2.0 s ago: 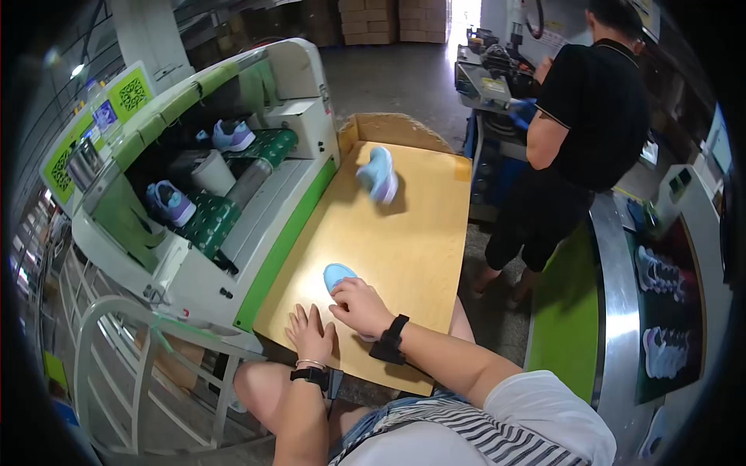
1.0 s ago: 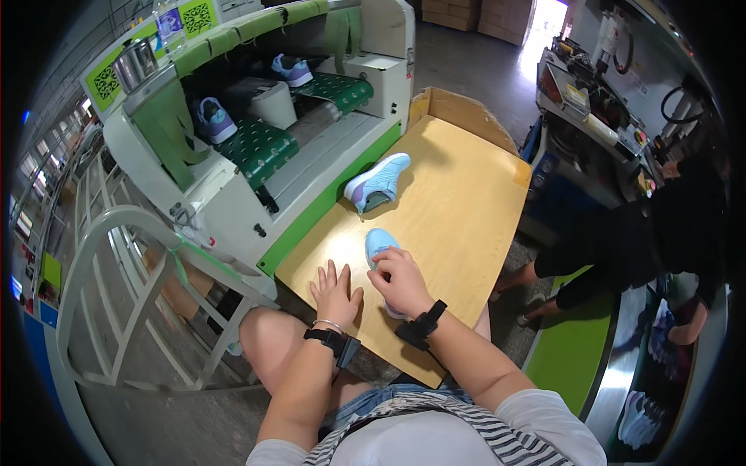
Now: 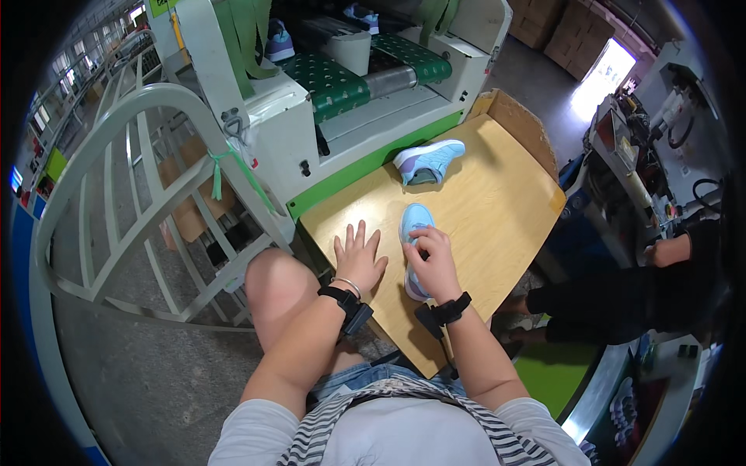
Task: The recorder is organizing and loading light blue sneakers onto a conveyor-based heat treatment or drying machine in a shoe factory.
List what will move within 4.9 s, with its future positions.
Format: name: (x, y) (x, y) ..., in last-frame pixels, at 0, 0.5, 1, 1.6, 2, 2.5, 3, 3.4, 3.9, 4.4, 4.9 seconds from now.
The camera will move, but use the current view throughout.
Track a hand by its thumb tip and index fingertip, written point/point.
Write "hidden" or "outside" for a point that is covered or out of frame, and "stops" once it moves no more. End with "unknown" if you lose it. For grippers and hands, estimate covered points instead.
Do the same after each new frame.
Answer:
light blue sneaker: (418, 245) (412, 239) (408, 242) (415, 245) (431, 256) (416, 263) (408, 264) (406, 266) (399, 247) (403, 263) (402, 263)
light blue sneaker: hidden hidden (461, 176) (461, 176) (461, 176) (461, 176) (461, 176) (461, 176) (461, 176) (460, 172) (464, 203)
left hand: (384, 259)/(375, 232) (384, 221)/(383, 206) (381, 209)/(377, 205) (389, 218)/(393, 213) (402, 222)/(404, 224) (381, 227)/(385, 228) (368, 240)/(373, 236) (363, 245)/(368, 241) (363, 217)/(366, 214) (378, 228)/(378, 221) (380, 230)/(376, 219)
right hand: (407, 249)/(416, 255) (408, 279)/(418, 285) (406, 291)/(417, 295) (415, 294)/(426, 301) (426, 296)/(451, 260) (414, 299)/(436, 263) (409, 301)/(431, 263) (407, 303)/(430, 266) (401, 285)/(423, 252) (431, 179)/(444, 159) (465, 239)/(487, 199)

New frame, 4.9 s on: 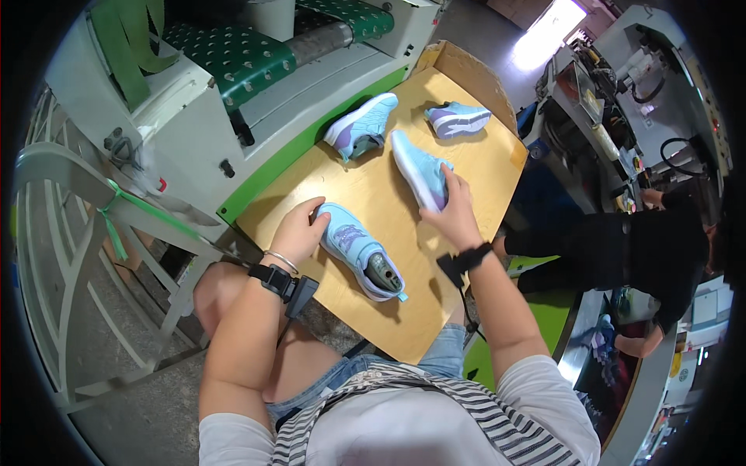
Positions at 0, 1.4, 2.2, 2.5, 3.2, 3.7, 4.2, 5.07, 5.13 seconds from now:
light blue sneaker: (359, 250) (255, 39) (221, 19) stops
light blue sneaker: (360, 126) (360, 126) (356, 144) (349, 232) (424, 226) (420, 209) outside outside outside
light blue sneaker: (421, 172) outside outside stops
light blue sneaker: (457, 119) (457, 119) (452, 136) (444, 143) (447, 159) (317, 38) (299, 2) stops
light blue sneaker: hidden hidden (473, 139) (473, 139) (473, 139) (473, 139) (431, 166) (332, 231) (331, 233)
left hand: (328, 216)/(322, 202) (241, 62)/(280, 65) (355, 182)/(336, 158) (340, 270)/(327, 266) (385, 213)/(393, 202) (247, 71)/(313, 63) (232, 66)/(293, 57) (330, 236)/(306, 222) (336, 241)/(308, 223)
right hand: (424, 212)/(446, 165) outside (413, 225)/(417, 186) (421, 220)/(427, 184) (456, 174)/(454, 153) (424, 231)/(434, 202) outside (351, 275)/(354, 235) (354, 259)/(353, 232)

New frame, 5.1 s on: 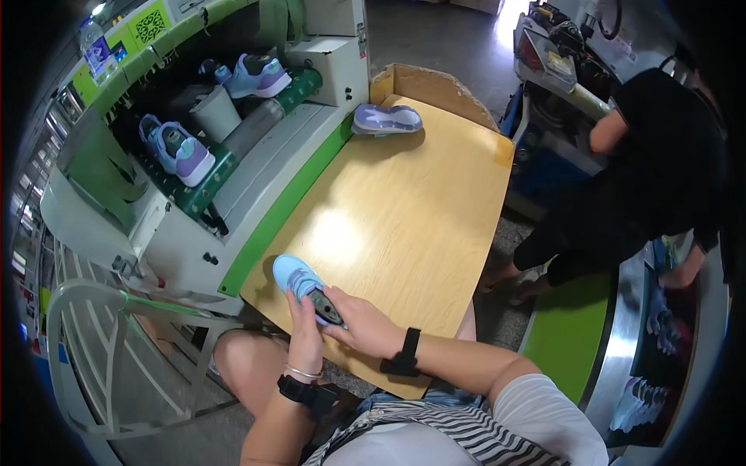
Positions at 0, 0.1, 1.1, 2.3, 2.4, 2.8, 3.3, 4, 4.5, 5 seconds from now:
light blue sneaker: (308, 291) (307, 293) (307, 269) (307, 273) (306, 273) (308, 273) (307, 272) (305, 258) (275, 260) (270, 264)
light blue sneaker: (387, 119) (387, 119) (391, 176) (348, 262) (346, 262) (345, 259) (342, 259) (341, 256) (312, 254) (308, 257)
left hand: (305, 296)/(291, 285) (310, 299)/(292, 286) (342, 303)/(294, 262) (313, 286)/(287, 249) (312, 286)/(286, 249) (318, 286)/(289, 251) (325, 290)/(293, 254) (331, 288)/(299, 255) (302, 283)/(280, 258) (292, 284)/(287, 271)
right hand: (329, 326)/(326, 291) (329, 313)/(326, 288) (405, 149)/(405, 153) (343, 316)/(358, 257) (344, 318)/(357, 257) (349, 319)/(358, 258) (355, 319)/(363, 261) (360, 316)/(367, 261) (338, 261)/(342, 247) (355, 189)/(372, 166)

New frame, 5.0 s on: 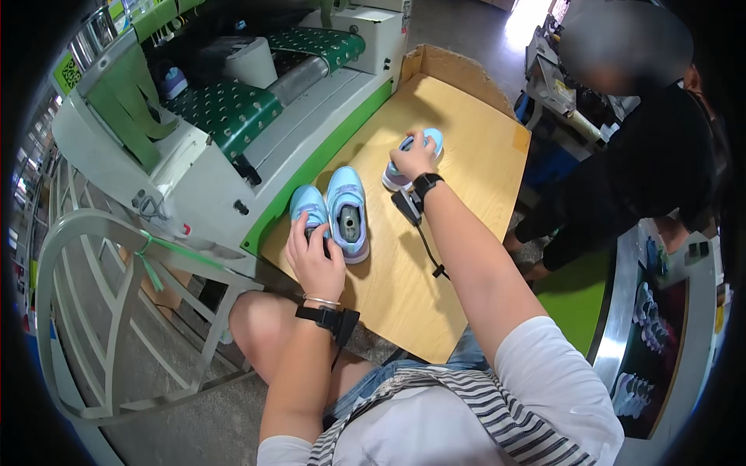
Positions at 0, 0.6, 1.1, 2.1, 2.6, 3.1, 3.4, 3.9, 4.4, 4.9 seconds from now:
light blue sneaker: (347, 213) (347, 213) (347, 213) (347, 213) (347, 213) (347, 213) (347, 213) (347, 213) (359, 196) (359, 197)
light blue sneaker: (413, 160) (390, 225) (391, 225) (391, 227) (391, 227) (390, 219) (376, 186) (232, 85) (187, 74) (187, 74)
light blue sneaker: hidden (586, 84) (586, 84) (385, 122) (426, 166) (439, 219) (442, 162) (326, 12) (309, 8) (309, 8)
light blue sneaker: hidden hidden hidden hidden hidden hidden hidden (565, 129) (565, 129) (415, 102)
left hand: (330, 240)/(326, 226) (333, 243)/(329, 230) (331, 244)/(328, 231) (328, 244)/(326, 234) (328, 240)/(320, 227) (411, 241)/(377, 207) (367, 188)/(340, 162) (249, 77)/(200, 76) (380, 231)/(356, 193) (373, 229)/(353, 196)
right hand: (395, 153)/(411, 133) (393, 243)/(382, 220) (392, 241)/(382, 219) (362, 125)/(368, 116) (432, 178)/(440, 147) (425, 267)/(448, 224) (450, 182)/(458, 158) (339, 41)/(352, 13) (409, 140)/(414, 124) (385, 141)/(393, 118)

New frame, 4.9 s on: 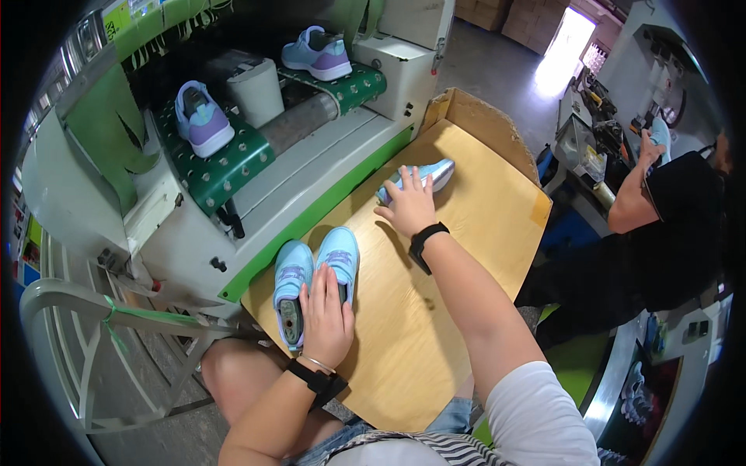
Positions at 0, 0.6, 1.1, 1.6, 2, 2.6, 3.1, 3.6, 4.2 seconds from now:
light blue sneaker: (293, 294) (293, 294) (293, 294) (293, 294) (293, 294) (289, 282) (284, 285) (291, 280) (301, 323)
light blue sneaker: (337, 268) (339, 270) (363, 310) (240, 153) (228, 143) (199, 128) stops
light blue sneaker: (416, 182) (460, 215) (410, 315) (373, 86) (313, 74) stops
light blue sneaker: hidden hidden hidden (618, 165) (618, 165) (390, 191) (388, 216) (423, 261) (384, 331)
left hand: (346, 306)/(330, 270) (349, 303)/(320, 262) (380, 342)/(340, 304) (246, 177)/(189, 148) (268, 170)/(203, 136) (299, 311)/(283, 278) (299, 307)/(281, 277) (300, 298)/(286, 272) (330, 349)/(296, 314)
right hand: (378, 206)/(391, 182) (452, 228)/(478, 206) (404, 334)/(433, 297) (397, 102)/(422, 84) (357, 150)/(368, 114) (408, 180)/(421, 157) (381, 225)/(393, 196) (438, 225)/(452, 221) (401, 350)/(417, 308)

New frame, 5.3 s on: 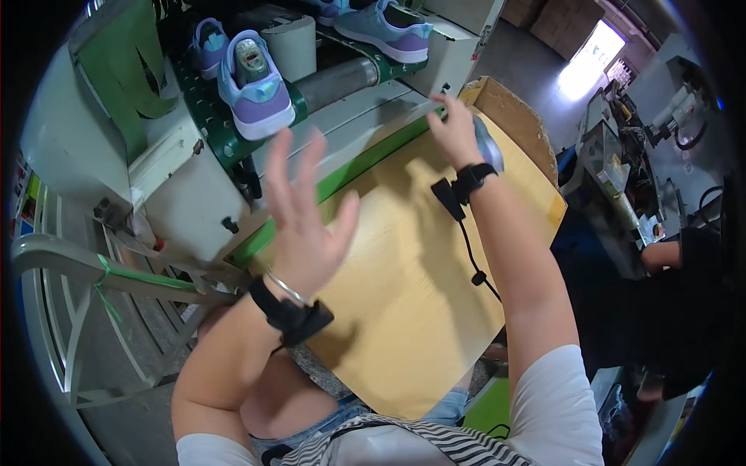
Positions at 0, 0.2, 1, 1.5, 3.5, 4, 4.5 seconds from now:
light blue sneaker: (486, 144) (494, 149) (431, 259) (418, 288) (420, 290) (422, 290) (416, 285)
left hand: (350, 198)/(315, 135) (357, 290)/(337, 242) (340, 289)/(319, 245) unknown
right hand: (431, 113)/(435, 97) (447, 146)/(458, 125) (419, 287)/(439, 259) (407, 307)/(429, 283) (403, 310)/(429, 285) stops

